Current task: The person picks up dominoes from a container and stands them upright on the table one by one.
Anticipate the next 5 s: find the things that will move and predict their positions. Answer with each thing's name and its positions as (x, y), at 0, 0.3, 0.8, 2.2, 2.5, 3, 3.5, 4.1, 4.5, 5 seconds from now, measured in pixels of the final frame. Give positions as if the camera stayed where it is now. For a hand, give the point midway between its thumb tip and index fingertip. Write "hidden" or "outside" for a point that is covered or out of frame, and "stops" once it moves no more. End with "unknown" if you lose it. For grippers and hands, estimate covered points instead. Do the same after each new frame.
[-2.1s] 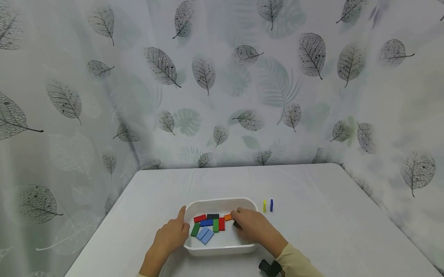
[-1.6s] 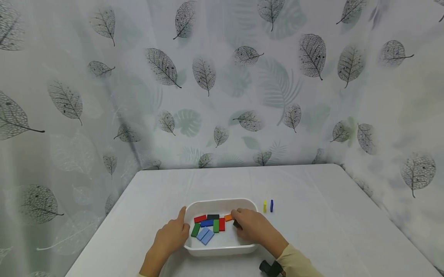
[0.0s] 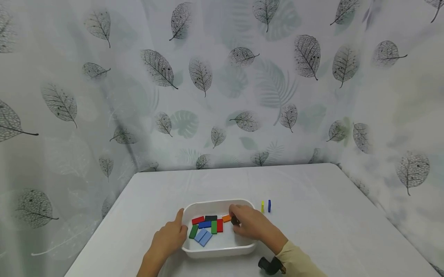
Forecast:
dark brown domino: (235, 221) (237, 218) (240, 213) (260, 197) (264, 195) (270, 194) (274, 195) (276, 198) (277, 201) (277, 204)
right hand: (233, 224) (235, 222) (238, 216) (259, 198) (263, 197) (270, 195) (274, 196) (276, 199) (277, 202) (278, 204)

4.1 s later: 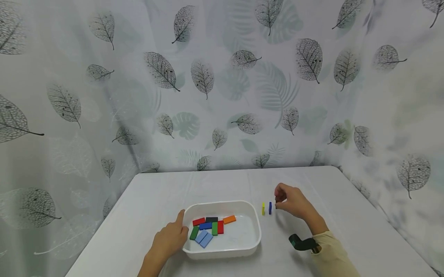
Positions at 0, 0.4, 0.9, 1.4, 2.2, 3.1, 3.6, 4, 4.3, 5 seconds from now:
right hand: (278, 201) (278, 204) (279, 206) (279, 208) (279, 206) (265, 197) (252, 202) (240, 208) (233, 212) (225, 221)

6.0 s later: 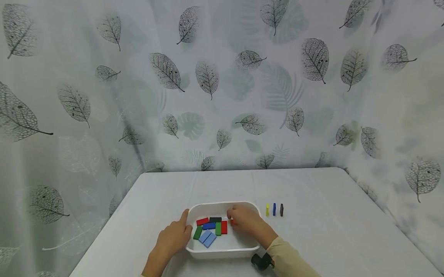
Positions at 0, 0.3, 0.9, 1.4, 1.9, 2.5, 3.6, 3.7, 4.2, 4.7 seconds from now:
orange domino: (233, 222) (232, 222) (232, 220) (231, 216) (234, 211) (243, 202) (267, 193) (270, 193) (280, 194) (286, 196)
right hand: (232, 225) (231, 226) (231, 225) (230, 219) (235, 213) (244, 204) (268, 196) (270, 196) (280, 196) (287, 198)

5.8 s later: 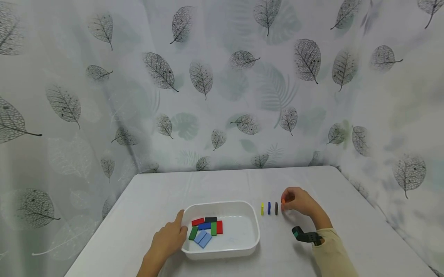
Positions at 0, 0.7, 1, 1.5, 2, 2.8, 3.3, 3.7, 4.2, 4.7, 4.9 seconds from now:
right hand: (284, 205) (284, 207) (284, 208) (284, 209) (285, 198) (264, 183) (248, 189) (235, 195) (222, 207) (218, 218) (219, 221)

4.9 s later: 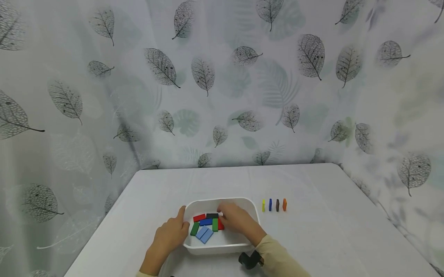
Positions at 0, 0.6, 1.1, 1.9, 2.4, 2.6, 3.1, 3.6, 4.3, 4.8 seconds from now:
red domino: (221, 225) (221, 222) (222, 222) (224, 221) (224, 220) (224, 219) (224, 218) (226, 214) (232, 205) (238, 198)
right hand: (220, 218) (219, 227) (221, 225) (223, 223) (223, 222) (224, 223) (223, 222) (225, 218) (232, 209) (239, 204)

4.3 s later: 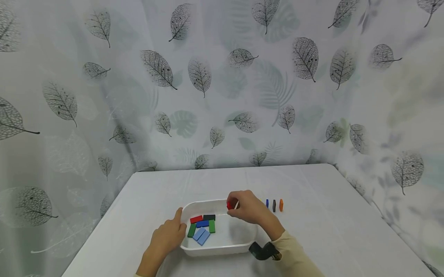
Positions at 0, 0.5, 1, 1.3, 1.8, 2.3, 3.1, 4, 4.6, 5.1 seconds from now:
red domino: (230, 205) (236, 199) (247, 193) (254, 190) (266, 187) (275, 187) (286, 190) (288, 196) (289, 201) (289, 203)
right hand: (230, 210) (237, 204) (247, 198) (254, 196) (266, 192) (275, 192) (285, 194) (289, 200) (289, 203) (290, 205)

